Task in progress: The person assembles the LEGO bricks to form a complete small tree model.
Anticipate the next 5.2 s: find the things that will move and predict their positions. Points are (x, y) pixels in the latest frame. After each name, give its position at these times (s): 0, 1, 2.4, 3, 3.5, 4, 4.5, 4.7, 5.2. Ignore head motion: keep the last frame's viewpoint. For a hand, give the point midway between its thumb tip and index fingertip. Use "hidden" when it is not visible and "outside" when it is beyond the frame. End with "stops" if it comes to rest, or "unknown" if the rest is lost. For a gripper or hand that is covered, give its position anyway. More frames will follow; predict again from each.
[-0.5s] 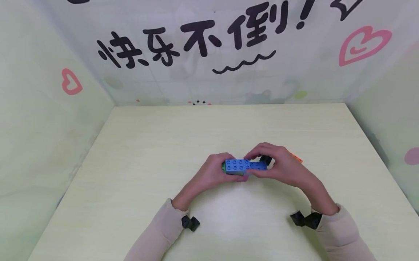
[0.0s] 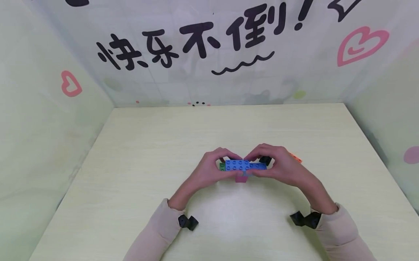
black square LEGO brick: (265, 160) (265, 160) (266, 158) (267, 151) (261, 163) (258, 166) stops
right hand: (250, 169) (250, 170) (270, 162) (271, 155) (266, 166) (263, 169) (261, 170) stops

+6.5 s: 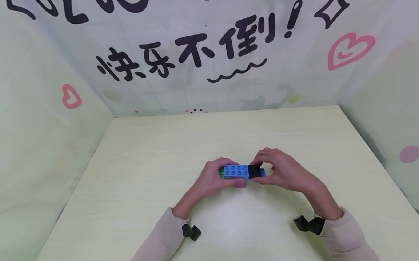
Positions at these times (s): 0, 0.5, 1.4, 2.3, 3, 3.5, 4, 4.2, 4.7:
orange rectangular LEGO brick: (285, 162) (285, 162) (285, 162) (287, 163) (287, 162) (287, 161) (280, 156) (274, 157) (256, 160)
right hand: (253, 177) (253, 178) (285, 143) (294, 164) (294, 167) (293, 165) (288, 160) (282, 159) (264, 162)

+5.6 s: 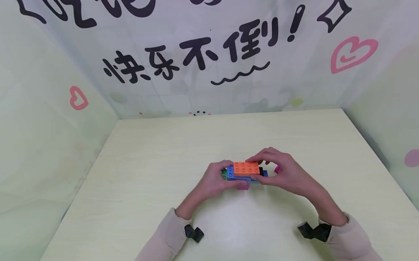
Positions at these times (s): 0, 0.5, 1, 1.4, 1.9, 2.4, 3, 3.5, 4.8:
right hand: (253, 172) (251, 173) (252, 173) (252, 173) (253, 173) (252, 173) (257, 171) (256, 171) (284, 161)

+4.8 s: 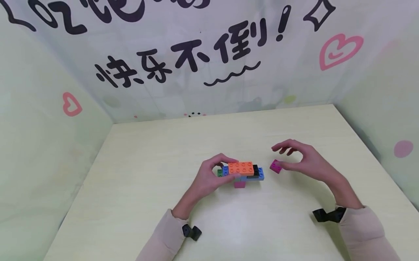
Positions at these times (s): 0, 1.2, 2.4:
magenta square LEGO brick: (276, 167) (274, 161) (239, 164)
right hand: (278, 158) (277, 164) (245, 167)

